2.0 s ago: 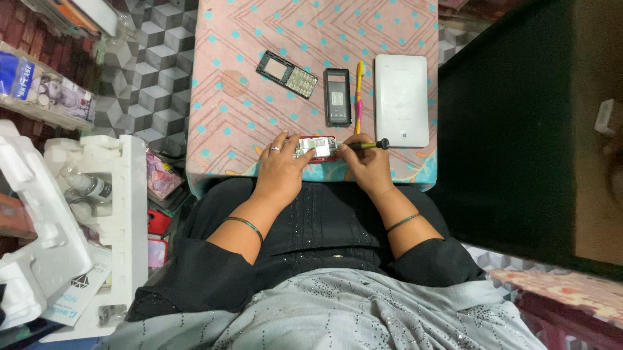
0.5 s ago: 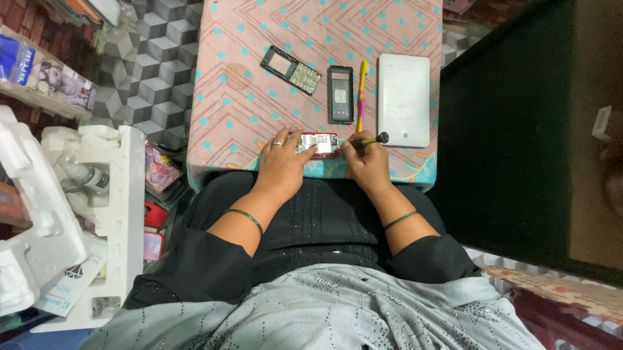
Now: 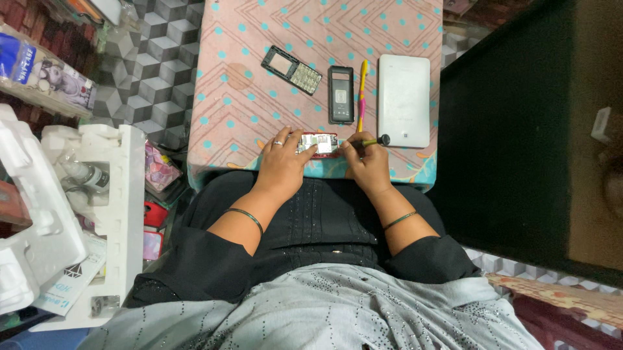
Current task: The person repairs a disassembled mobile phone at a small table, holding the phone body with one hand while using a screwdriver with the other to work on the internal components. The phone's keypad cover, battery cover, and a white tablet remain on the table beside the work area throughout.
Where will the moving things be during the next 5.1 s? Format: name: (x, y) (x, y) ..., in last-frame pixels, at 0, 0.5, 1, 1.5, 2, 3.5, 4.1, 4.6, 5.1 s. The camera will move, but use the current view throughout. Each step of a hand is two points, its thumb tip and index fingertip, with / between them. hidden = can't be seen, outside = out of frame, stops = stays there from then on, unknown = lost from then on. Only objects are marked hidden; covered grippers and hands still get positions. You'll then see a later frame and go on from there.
black and yellow screwdriver: (369, 142) (367, 144) (367, 145) (368, 144) (369, 143) (366, 143) (369, 142) (367, 144) (386, 138)
left hand: (303, 160)/(315, 147) (302, 161)/(316, 147) (302, 161)/(316, 147) (303, 161)/(317, 148) (303, 161)/(317, 148) (303, 161)/(317, 147) (303, 161)/(318, 147) (304, 161)/(317, 148) (303, 158)/(302, 129)
right hand: (344, 144)/(348, 144) (342, 145)/(346, 143) (344, 146)/(348, 145) (343, 145)/(348, 143) (345, 146)/(349, 144) (344, 145)/(349, 143) (345, 145)/(350, 144) (343, 144)/(348, 143) (362, 133)/(365, 130)

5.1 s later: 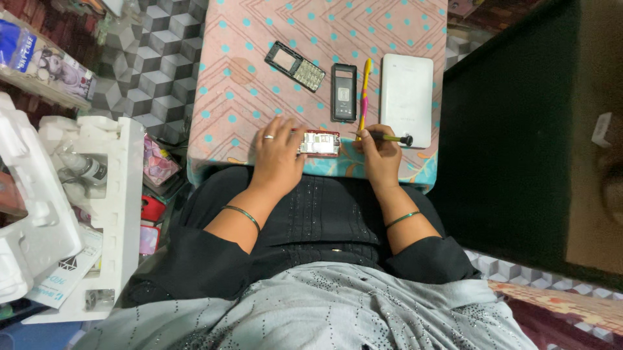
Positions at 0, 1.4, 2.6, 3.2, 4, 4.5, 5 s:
black and yellow screwdriver: (386, 138) (347, 159) (346, 156) stops
right hand: (363, 132)/(366, 129) (324, 157)/(325, 150) (326, 153)/(329, 144) stops

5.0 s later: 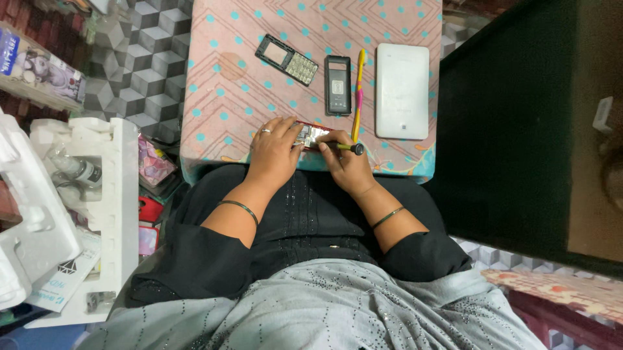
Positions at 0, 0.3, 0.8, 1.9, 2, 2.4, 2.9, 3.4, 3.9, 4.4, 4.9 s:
black and yellow screwdriver: (342, 147) (342, 145) (345, 141) (347, 145) (348, 146) (345, 147) (349, 142) (348, 138) (362, 136) (342, 145) (344, 142)
right hand: (321, 146)/(322, 139) (323, 145)/(324, 139) (325, 141)/(327, 135) (324, 146)/(327, 140) (325, 146)/(328, 139) (325, 146)/(327, 138) (326, 140)/(329, 134) (327, 137)/(331, 134) (338, 134)/(340, 132) (321, 148)/(325, 141) (321, 145)/(327, 139)

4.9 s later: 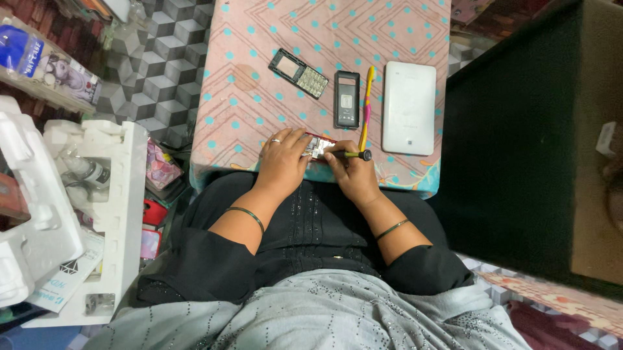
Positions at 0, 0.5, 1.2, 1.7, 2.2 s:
black and yellow screwdriver: (349, 155) (352, 152) (384, 143) (370, 150) (358, 157)
right hand: (327, 156)/(333, 150) (330, 153)/(336, 148) (358, 136)/(360, 134) (342, 153)/(347, 150) (333, 158)/(339, 152)

